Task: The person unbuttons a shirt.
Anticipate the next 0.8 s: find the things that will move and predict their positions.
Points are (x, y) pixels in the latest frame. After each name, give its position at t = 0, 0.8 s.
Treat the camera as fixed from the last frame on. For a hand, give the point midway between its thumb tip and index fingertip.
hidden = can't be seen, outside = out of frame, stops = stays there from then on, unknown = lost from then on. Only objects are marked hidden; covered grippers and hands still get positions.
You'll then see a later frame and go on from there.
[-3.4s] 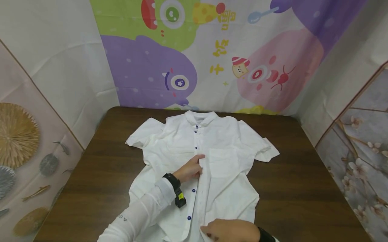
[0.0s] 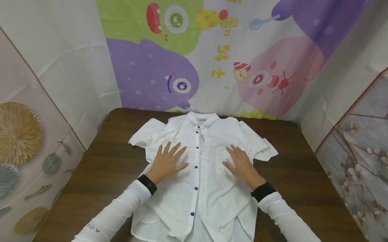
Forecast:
left hand: (185, 154) (180, 160)
right hand: (221, 155) (215, 161)

